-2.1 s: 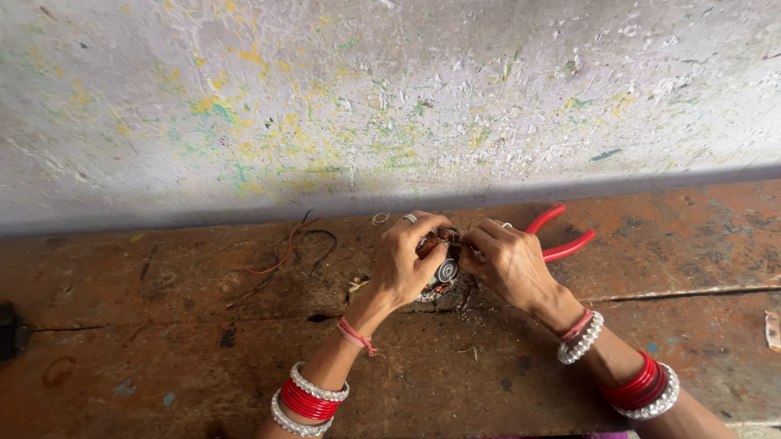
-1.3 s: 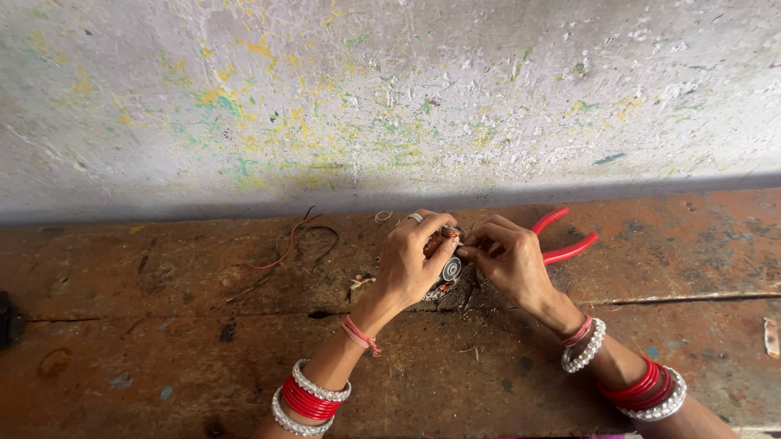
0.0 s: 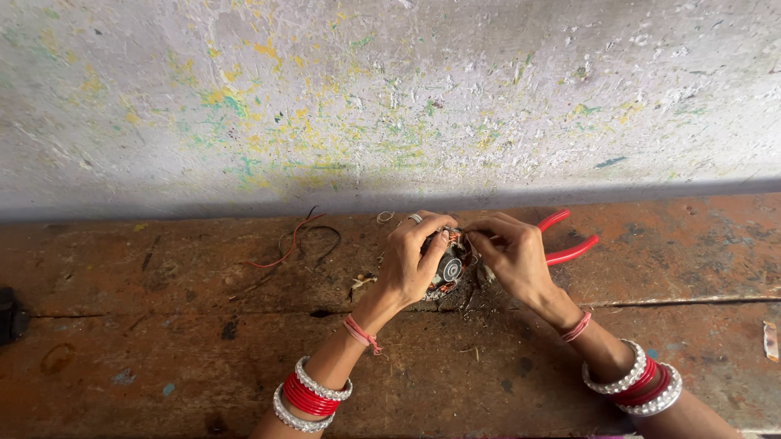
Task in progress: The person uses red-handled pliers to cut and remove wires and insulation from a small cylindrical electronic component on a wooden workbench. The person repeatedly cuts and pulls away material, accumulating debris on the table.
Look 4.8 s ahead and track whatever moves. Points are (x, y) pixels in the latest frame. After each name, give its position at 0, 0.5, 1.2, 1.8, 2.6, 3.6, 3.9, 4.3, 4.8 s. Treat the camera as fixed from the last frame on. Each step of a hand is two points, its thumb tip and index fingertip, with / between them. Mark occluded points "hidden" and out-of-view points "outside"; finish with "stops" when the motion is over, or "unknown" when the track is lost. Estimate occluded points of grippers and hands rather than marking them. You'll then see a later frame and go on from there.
small motor stator with copper windings: (447, 265) (447, 266) (447, 266) (447, 268) (448, 260) (465, 265) (449, 270) stops
left hand: (443, 233)/(449, 223) (442, 238)/(446, 226) (443, 235)/(448, 222) (453, 242)/(452, 230) (452, 250)/(452, 228) (465, 268)/(472, 254) (449, 255)/(453, 236) (449, 252)/(452, 230) (450, 249)/(453, 233)
right hand: (474, 236)/(468, 230) (465, 233)/(459, 226) (466, 235)/(464, 232) (485, 254)/(478, 253) (473, 245)/(470, 239) (533, 199)/(526, 196) (509, 247)/(500, 244) (469, 267)/(471, 251) (481, 266)/(469, 259)

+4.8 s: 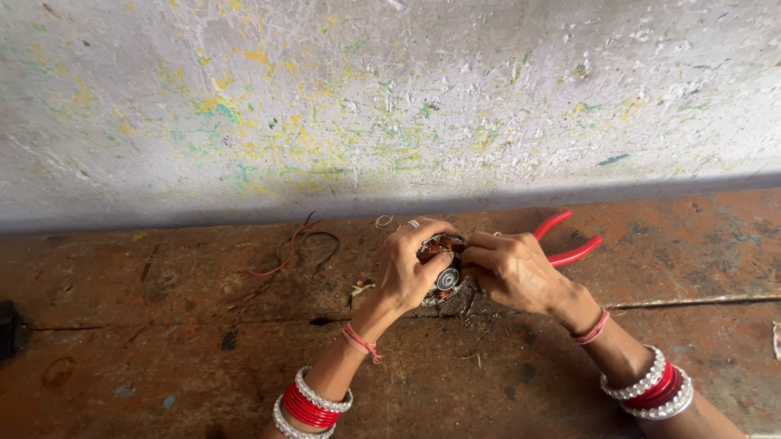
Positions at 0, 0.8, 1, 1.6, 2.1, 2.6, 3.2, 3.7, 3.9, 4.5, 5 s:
small motor stator with copper windings: (444, 270) (435, 269) (441, 269) (453, 266) (453, 268) (453, 268) (450, 264) (462, 267) (466, 266) (461, 267) (442, 271)
left hand: (447, 251)/(450, 235) (425, 284)/(431, 233) (440, 269)/(429, 238) (447, 255)/(447, 224) (450, 247)/(446, 224) (451, 241)/(448, 225) (418, 231)/(436, 232) (443, 245)/(445, 229) (448, 248)/(448, 231) (445, 243)/(446, 230) (437, 244)/(436, 235)
right hand: (479, 268)/(467, 261) (537, 279)/(519, 234) (514, 255)/(481, 229) (465, 256)/(462, 221) (458, 251)/(459, 222) (463, 245)/(462, 224) (478, 230)/(470, 217) (476, 252)/(473, 225) (474, 247)/(471, 221) (478, 241)/(478, 228) (517, 270)/(491, 225)

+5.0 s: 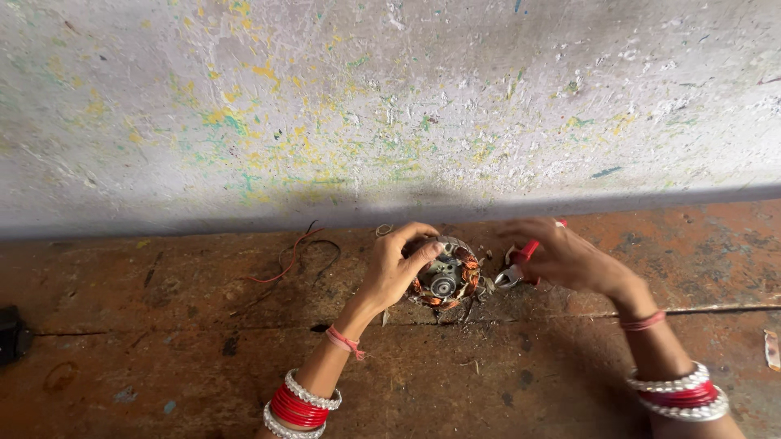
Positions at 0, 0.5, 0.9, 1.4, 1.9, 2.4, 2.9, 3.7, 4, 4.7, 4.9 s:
small motor stator with copper windings: (444, 273) (466, 265) (432, 265) (425, 266) (415, 254) stops
red-handled pliers: (526, 262) (539, 260) (550, 243) (501, 255) (494, 252) (489, 256) (489, 262) (486, 255) (487, 254) (481, 261) (478, 264)
left hand: (440, 247)/(439, 238) (446, 285)/(434, 273) (420, 259)/(419, 242) (422, 236)/(412, 249) (408, 229)/(403, 235) (412, 228)/(406, 237) (416, 230)/(407, 238) (408, 224)/(404, 233) (410, 228)/(405, 235) (413, 229)/(409, 232) (415, 233)/(407, 239)
right hand: (519, 274)/(493, 230) (546, 266)/(522, 231) (549, 239)/(553, 227) (519, 253)/(511, 227) (508, 260)/(503, 226) (513, 265)/(505, 229) (507, 259)/(509, 248) (502, 265)/(500, 234) (501, 266)/(499, 232) (503, 271)/(503, 246) (495, 262)/(505, 249)

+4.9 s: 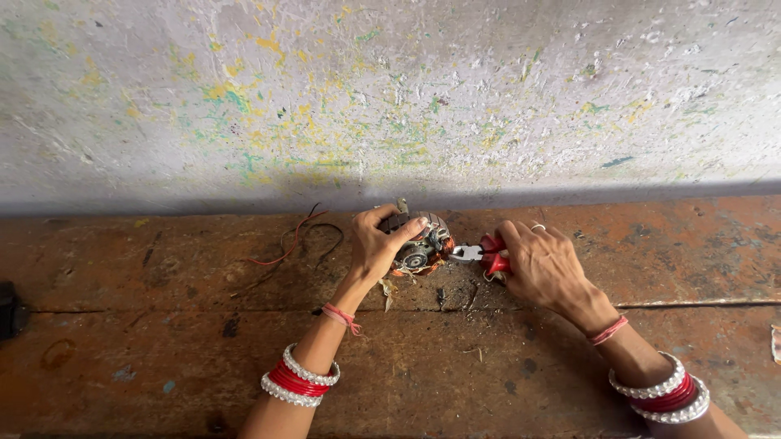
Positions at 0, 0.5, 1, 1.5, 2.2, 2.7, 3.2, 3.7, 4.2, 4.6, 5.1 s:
small motor stator with copper windings: (420, 246) (420, 250) (419, 247) (419, 247) (418, 247) (423, 248) (434, 249) (432, 250) (432, 252) (436, 252) (430, 250)
red-handled pliers: (492, 254) (492, 262) (496, 253) (515, 244) (541, 216) (501, 245) (489, 249) (490, 249) (491, 252) (529, 241) (509, 268)
left hand: (418, 224)/(410, 231) (420, 229)/(414, 230) (413, 220)/(407, 230) (411, 220)/(407, 230) (413, 218)/(404, 221) (412, 217)/(417, 206) (434, 245)/(446, 234) (442, 243)/(446, 237) (441, 242)/(447, 239) (441, 246)/(450, 247) (450, 251)/(443, 247)
right hand: (499, 255)/(509, 242) (504, 265)/(498, 242) (505, 257)/(510, 239) (520, 242)/(536, 243) (520, 245)/(517, 233) (530, 249)/(508, 217) (517, 260)/(497, 224) (509, 246)/(505, 228) (511, 256)/(512, 249) (540, 230)/(541, 225) (524, 263)/(524, 248)

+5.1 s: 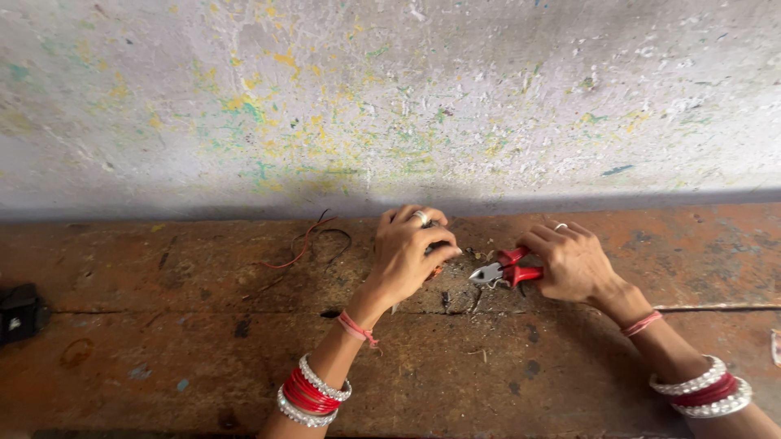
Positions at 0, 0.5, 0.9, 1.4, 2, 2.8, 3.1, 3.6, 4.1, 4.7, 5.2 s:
red-handled pliers: (511, 270) (517, 273) (514, 276) (514, 279) (525, 252) (488, 246) (488, 243) (489, 241) (489, 243) (494, 245) (535, 206)
left hand: (453, 252)/(447, 247) (440, 242)/(449, 222) (436, 250)/(451, 248) (440, 247)/(443, 242) (438, 238)/(444, 218) (442, 239)/(441, 219) (442, 239)/(441, 218) (443, 238)/(441, 218) (443, 236)/(441, 218) (446, 239)/(447, 222) (440, 247)/(452, 219)
right hand: (525, 264)/(526, 250) (538, 275)/(529, 251) (530, 278)/(527, 255) (532, 283)/(527, 257) (535, 256)/(539, 235) (503, 256)/(502, 228) (495, 244)/(504, 228) (502, 252)/(505, 228) (503, 245)/(513, 228) (507, 245)/(499, 249) (536, 232)/(529, 229)

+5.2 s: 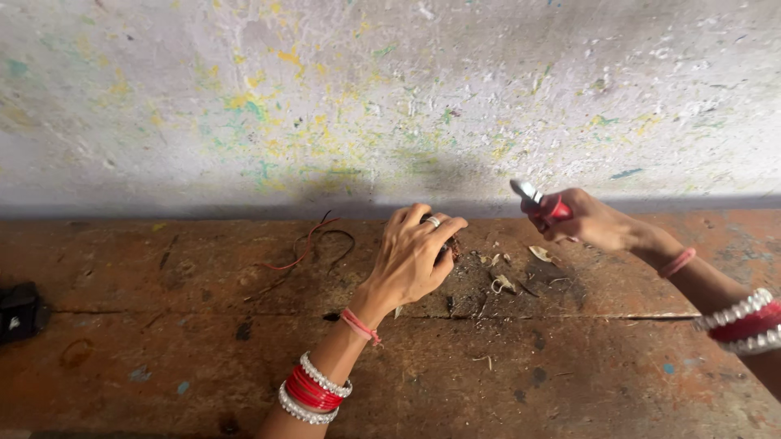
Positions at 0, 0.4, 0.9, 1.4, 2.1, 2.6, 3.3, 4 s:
small motor stator with copper windings: (447, 248) (445, 246) (437, 245) (439, 253) (438, 256) (438, 256) (436, 257) (437, 267)
red-handled pliers: (544, 207) (546, 233) (550, 234) (547, 237) (512, 247) (492, 237) (480, 242) (482, 246)
left hand: (447, 250)/(460, 221) (462, 256)/(461, 222) (461, 250)/(452, 209) (448, 225)/(443, 218) (448, 227)/(442, 220) (446, 218)/(437, 218) (427, 215)/(427, 211) (441, 222)/(436, 223)
right hand: (545, 235)/(538, 231) (531, 254)/(525, 240) (533, 253)/(534, 242) (537, 256)/(540, 242) (532, 258)/(524, 224) (516, 241)/(520, 223) (512, 253)/(515, 225) (510, 255)/(511, 245)

